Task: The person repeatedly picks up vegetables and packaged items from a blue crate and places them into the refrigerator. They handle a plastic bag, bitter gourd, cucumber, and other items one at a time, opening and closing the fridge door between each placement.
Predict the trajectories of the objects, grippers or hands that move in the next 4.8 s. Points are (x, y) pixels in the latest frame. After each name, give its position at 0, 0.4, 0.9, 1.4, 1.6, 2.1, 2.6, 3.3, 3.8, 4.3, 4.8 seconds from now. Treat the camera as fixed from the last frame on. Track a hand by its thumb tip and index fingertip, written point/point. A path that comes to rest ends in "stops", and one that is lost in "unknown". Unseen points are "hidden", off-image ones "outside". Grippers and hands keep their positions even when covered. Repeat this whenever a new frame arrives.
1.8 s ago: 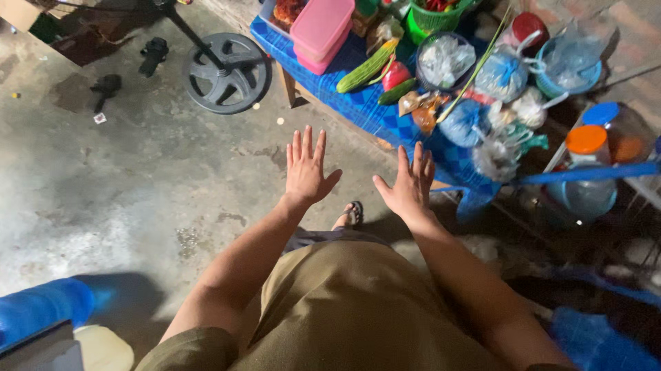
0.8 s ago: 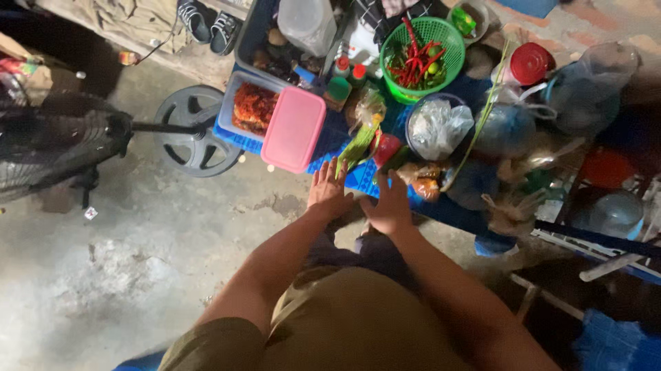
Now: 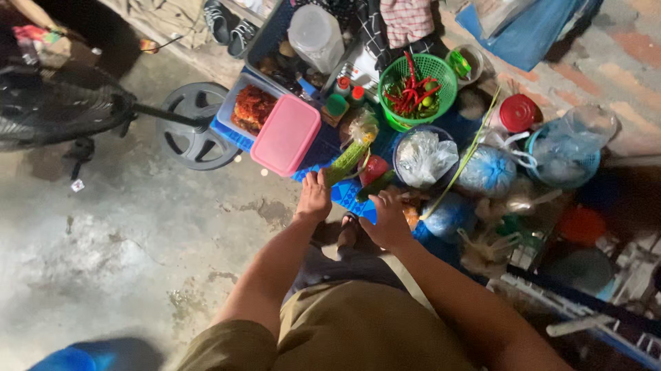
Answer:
bumpy green bitter gourd with yellow tip: (348, 160) (360, 181) (325, 226) (213, 340) outside outside outside outside outside outside outside
left hand: (326, 189)/(322, 168) (341, 216)/(332, 195) (324, 289)/(298, 273) outside outside outside outside outside outside outside outside
right hand: (362, 219)/(372, 195) (368, 211)/(376, 191) (319, 248)/(313, 242) outside/(205, 360) outside outside outside outside outside outside outside

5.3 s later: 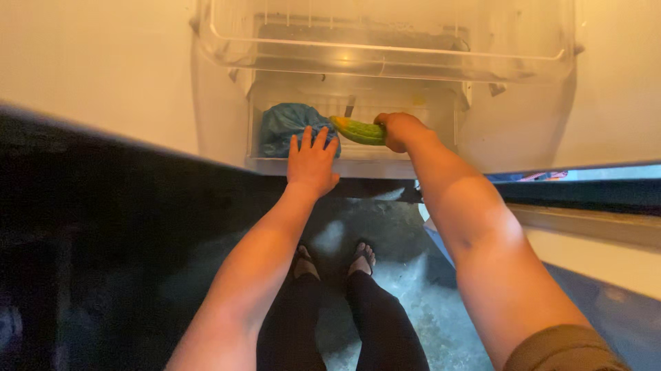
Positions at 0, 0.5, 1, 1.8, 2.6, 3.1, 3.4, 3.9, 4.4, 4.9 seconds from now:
bumpy green bitter gourd with yellow tip: (368, 134) (368, 138) (378, 167) (378, 167) (378, 167) (378, 167) (378, 167) (378, 167) (378, 167) hidden
left hand: (334, 175)/(333, 139) (327, 165)/(324, 153) (328, 165)/(289, 162) (360, 252)/(314, 226) outside outside outside outside outside outside
right hand: (390, 136)/(376, 125) (383, 128)/(382, 125) (424, 187)/(428, 188) (432, 250)/(436, 244) outside outside outside outside outside outside

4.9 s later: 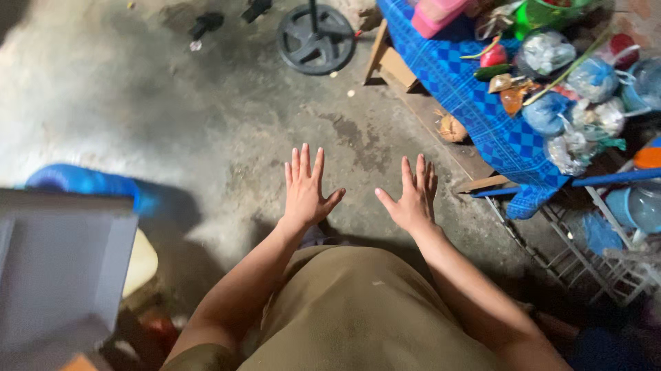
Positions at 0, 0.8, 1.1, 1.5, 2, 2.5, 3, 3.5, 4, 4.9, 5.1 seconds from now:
small dark green cucumber: (494, 71) (494, 71) (494, 71) (494, 71) (494, 71) (499, 92) (499, 92) (509, 85) (429, 122) (294, 275) (282, 288)
left hand: (343, 191)/(319, 148) (390, 151)/(394, 104) (430, 135)/(434, 90) (462, 125)/(466, 85) (486, 110)/(482, 89) (482, 111)/(473, 104) (488, 107)/(474, 107) (496, 105)/(484, 95) (430, 150)/(408, 135) (308, 287)/(292, 292) (294, 292)/(279, 301)
right hand: (378, 192)/(405, 157) (426, 169)/(466, 152) (468, 156)/(502, 139) (490, 139)/(518, 122) (500, 140)/(523, 130) (510, 134)/(526, 123) (539, 134)/(548, 123) (502, 109)/(495, 114) (423, 133)/(414, 134) (308, 266)/(294, 257) (297, 281)/(270, 285)

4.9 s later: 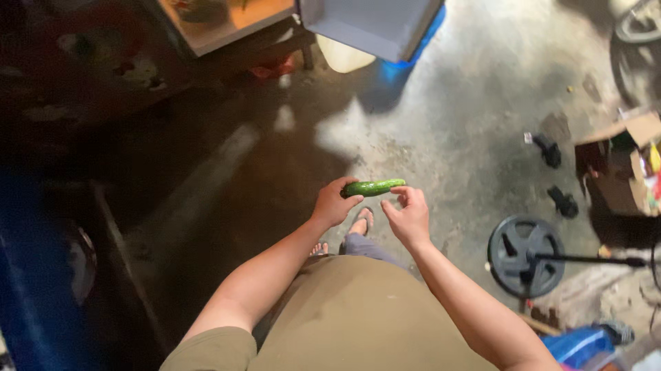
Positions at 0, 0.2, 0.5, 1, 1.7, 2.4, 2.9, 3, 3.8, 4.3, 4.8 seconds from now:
small dark green cucumber: (372, 188) (366, 173) (350, 140) (311, 89) (271, 13) outside (262, 7) (266, 11) (266, 11) hidden hidden
left hand: (361, 199)/(357, 182) (358, 184)/(351, 167) (341, 150)/(334, 138) (305, 93)/(298, 80) (259, 26)/(244, 14) (240, 6)/outside (241, 9)/outside (240, 10)/outside (255, 28)/outside (247, 43)/outside (252, 57)/(238, 5)
right hand: (384, 204)/(394, 192) (377, 191)/(384, 165) (363, 157)/(361, 128) (324, 94)/(313, 74) (279, 12)/outside outside outside outside (291, 18)/outside (285, 25)/outside (301, 61)/(327, 34)

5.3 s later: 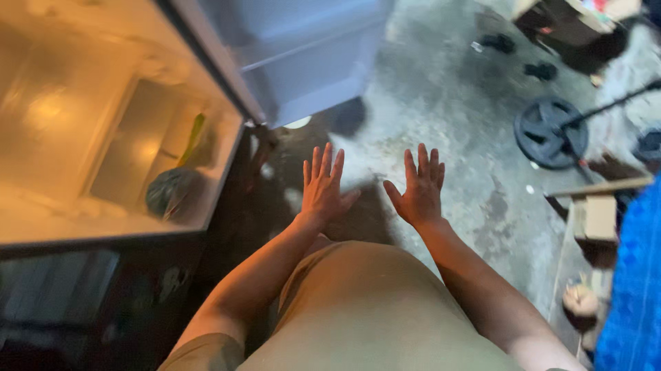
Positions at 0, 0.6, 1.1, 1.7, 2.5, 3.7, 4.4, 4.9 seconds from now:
left hand: (358, 193)/(340, 149) (458, 210)/(464, 165) (512, 242)/(539, 204) (541, 255)/(585, 235) (600, 302)/(643, 286) (644, 300)/outside outside (594, 242)/(591, 236)
right hand: (386, 184)/(408, 151) (478, 226)/(516, 212) (522, 268)/(567, 269) (544, 285)/(586, 303) (600, 337)/(637, 356) (635, 363)/outside outside (590, 237)/(582, 229)

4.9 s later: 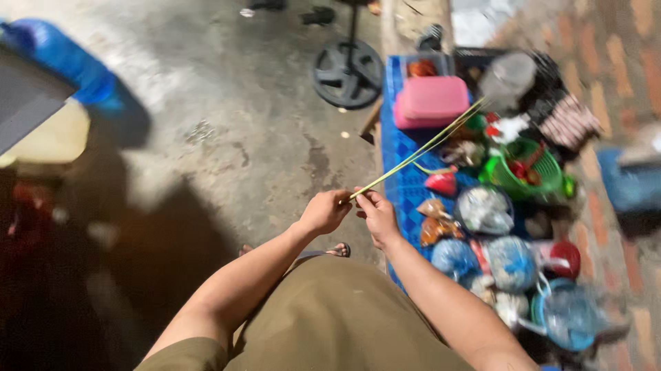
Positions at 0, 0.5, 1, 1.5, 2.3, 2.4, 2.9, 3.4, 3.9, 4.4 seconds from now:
long thin lemongrass stalk: (415, 156) (216, 138) (153, 164) (80, 165) outside outside outside outside outside outside
left hand: (349, 206)/(351, 198) (202, 197)/(206, 188) (150, 215)/(147, 210) (82, 225)/(72, 224) outside outside outside outside outside outside
right hand: (360, 197)/(355, 190) (240, 177)/(235, 157) (179, 169)/(170, 167) (114, 166)/(109, 162) outside outside outside outside outside outside

